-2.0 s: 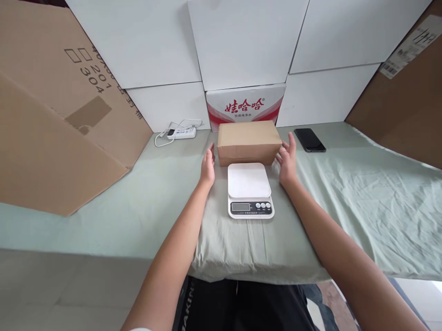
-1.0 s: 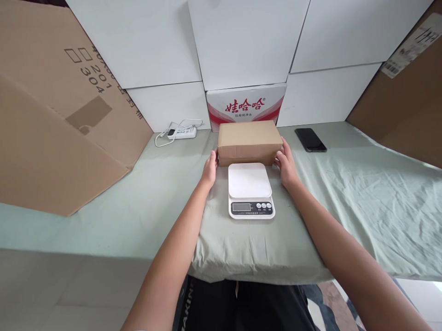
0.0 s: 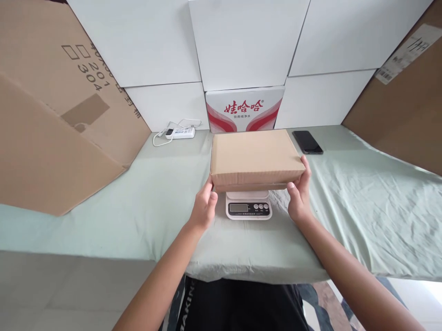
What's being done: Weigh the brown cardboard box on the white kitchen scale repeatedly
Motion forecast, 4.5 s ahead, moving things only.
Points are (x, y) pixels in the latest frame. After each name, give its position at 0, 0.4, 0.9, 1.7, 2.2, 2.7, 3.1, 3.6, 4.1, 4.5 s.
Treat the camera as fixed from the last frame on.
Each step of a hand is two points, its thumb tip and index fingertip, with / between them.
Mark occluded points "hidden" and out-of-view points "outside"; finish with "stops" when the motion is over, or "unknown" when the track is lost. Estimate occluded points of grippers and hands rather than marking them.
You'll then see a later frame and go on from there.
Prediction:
left hand: (215, 189)/(223, 170) (213, 188)/(222, 172) (211, 186)/(220, 171) (189, 176)/(196, 162) (195, 174)/(203, 164) (198, 174)/(197, 189) (200, 175)/(189, 190) (201, 172)/(190, 191) (202, 173)/(190, 192) (203, 176)/(195, 191)
right hand: (286, 183)/(300, 155) (286, 181)/(296, 155) (285, 180)/(293, 156) (314, 166)/(303, 175) (301, 165)/(294, 175) (298, 168)/(297, 181) (292, 170)/(305, 187) (292, 171)/(305, 188) (293, 169)/(303, 188) (298, 169)/(301, 186)

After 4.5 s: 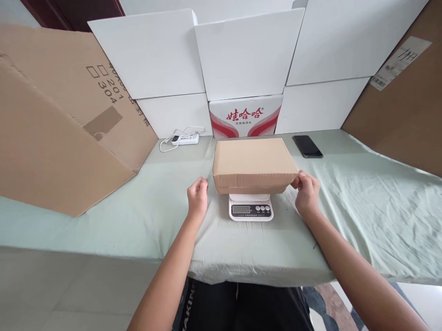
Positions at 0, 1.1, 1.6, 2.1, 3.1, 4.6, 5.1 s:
small brown cardboard box: (254, 165) (252, 143) (248, 149) stops
left hand: (207, 179)/(200, 193) (222, 152)/(224, 144) (220, 156)/(220, 151) (214, 154)/(220, 151) (214, 154)/(218, 151) (218, 155)/(222, 152) (218, 155)/(222, 151)
right hand: (297, 173)/(301, 189) (269, 155)/(282, 135) (266, 159)/(274, 141) (268, 160)/(275, 140) (267, 160)/(277, 139) stops

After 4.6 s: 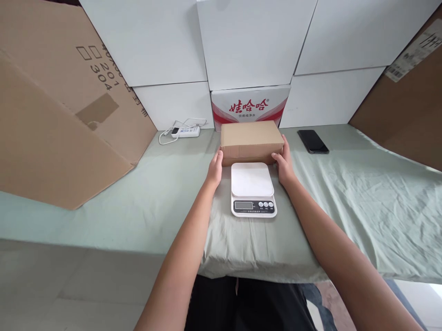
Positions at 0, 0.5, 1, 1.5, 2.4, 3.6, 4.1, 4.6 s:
small brown cardboard box: (251, 143) (251, 142) (261, 147) (258, 163) stops
left hand: (220, 149)/(224, 146) (221, 148)/(224, 144) (213, 173)/(220, 152) (217, 186)/(221, 166) (217, 184)/(220, 164) (210, 183)/(212, 164) (211, 183)/(213, 164) unknown
right hand: (270, 154)/(280, 133) (268, 154)/(281, 131) (283, 178)/(313, 143) (277, 184)/(300, 156) (279, 184)/(299, 156) (291, 180)/(312, 154) (291, 180)/(308, 155) (288, 182)/(300, 157)

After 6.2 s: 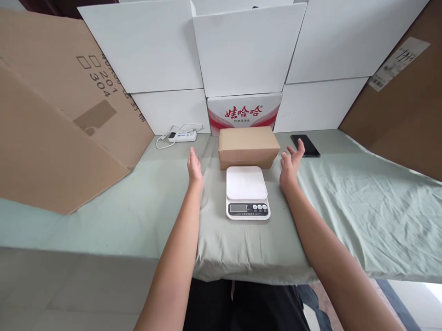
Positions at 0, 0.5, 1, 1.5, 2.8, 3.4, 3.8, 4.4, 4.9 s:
small brown cardboard box: (248, 148) (248, 148) (248, 148) (249, 148) (255, 164) stops
left hand: (192, 150)/(192, 145) (197, 150)/(199, 145) (204, 150)/(208, 146) (215, 153)/(219, 149) (211, 188)/(219, 170) (209, 187)/(216, 170) (197, 187)/(198, 167) (204, 187)/(206, 168) (207, 186)/(209, 169)

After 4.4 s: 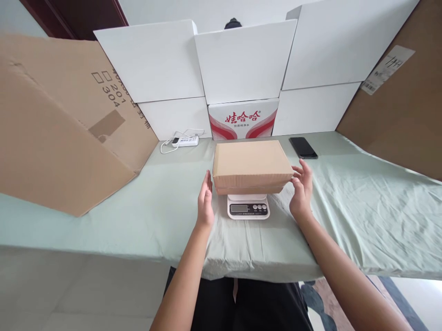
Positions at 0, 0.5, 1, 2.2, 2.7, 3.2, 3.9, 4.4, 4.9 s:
small brown cardboard box: (252, 167) (252, 167) (252, 167) (244, 146) (246, 151) (246, 151) (245, 151) (256, 160) (253, 167)
left hand: (206, 188)/(208, 171) (209, 187)/(211, 172) (210, 187)/(213, 171) (217, 156)/(220, 151) (204, 154)/(205, 149) (212, 156)/(214, 152) (217, 156)/(221, 151) (212, 180)/(216, 161) (217, 188)/(219, 171)
right hand: (292, 177)/(297, 160) (290, 176)/(291, 162) (290, 176)/(289, 162) (264, 155)/(271, 141) (275, 154)/(282, 143) (273, 153)/(275, 144) (267, 156)/(271, 143) (282, 175)/(296, 150) (282, 181)/(286, 162)

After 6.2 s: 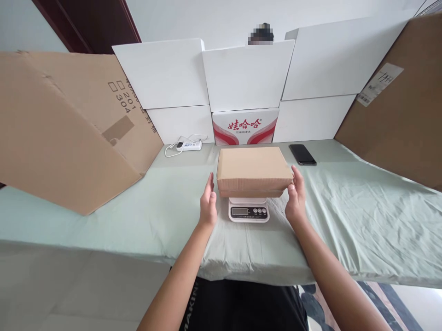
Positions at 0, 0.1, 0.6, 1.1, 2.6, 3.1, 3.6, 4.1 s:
small brown cardboard box: (254, 172) (254, 172) (253, 172) (258, 138) (247, 156) (247, 156) (247, 152) (256, 168)
left hand: (212, 189)/(211, 173) (213, 190)/(212, 173) (218, 190)/(219, 174) (218, 163)/(222, 149) (203, 158)/(206, 155) (206, 158)/(211, 155) (223, 159)/(225, 154) (221, 191)/(226, 176)
right hand: (289, 184)/(290, 166) (290, 184)/(291, 166) (288, 183)/(287, 166) (290, 157)/(295, 136) (294, 158)/(293, 153) (291, 157)/(288, 151) (265, 160)/(272, 143) (273, 190)/(292, 161)

